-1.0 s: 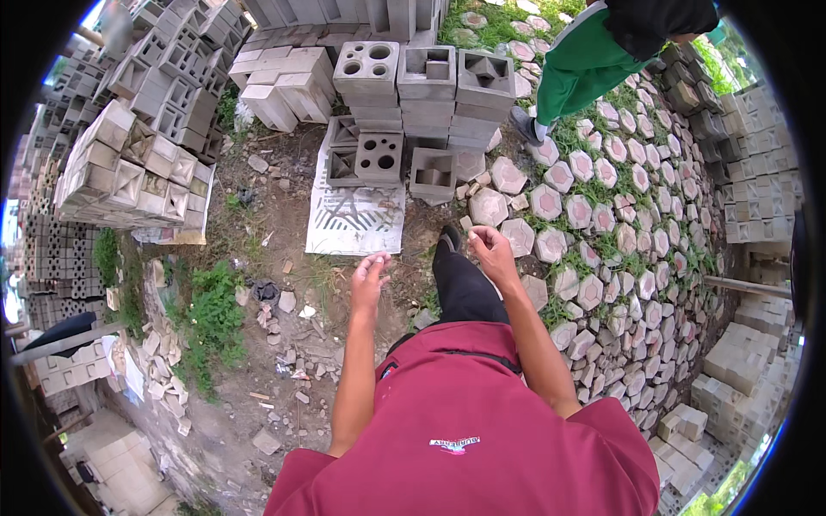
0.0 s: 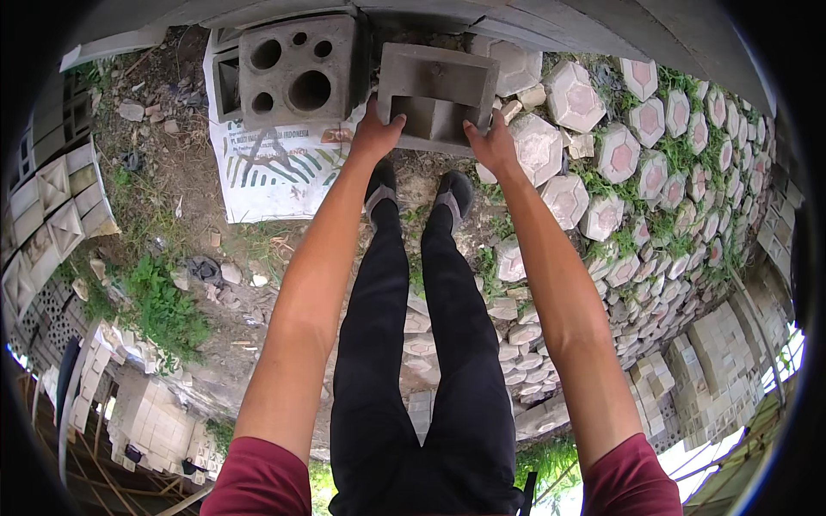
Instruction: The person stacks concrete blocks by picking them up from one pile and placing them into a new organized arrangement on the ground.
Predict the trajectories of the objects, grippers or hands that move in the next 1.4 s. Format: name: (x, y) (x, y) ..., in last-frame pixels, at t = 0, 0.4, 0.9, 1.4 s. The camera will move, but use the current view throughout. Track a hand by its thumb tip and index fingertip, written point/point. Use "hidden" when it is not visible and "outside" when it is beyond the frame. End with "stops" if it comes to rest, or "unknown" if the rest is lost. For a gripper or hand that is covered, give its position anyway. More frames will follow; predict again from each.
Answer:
square concrete ventilation block: (436, 97) (426, 106) outside hidden
left hand: (403, 116)/(369, 101) (386, 127)/(370, 98) (329, 505)/(397, 446) unknown
right hand: (464, 122)/(499, 108) (471, 132)/(483, 111) outside/(619, 507) unknown

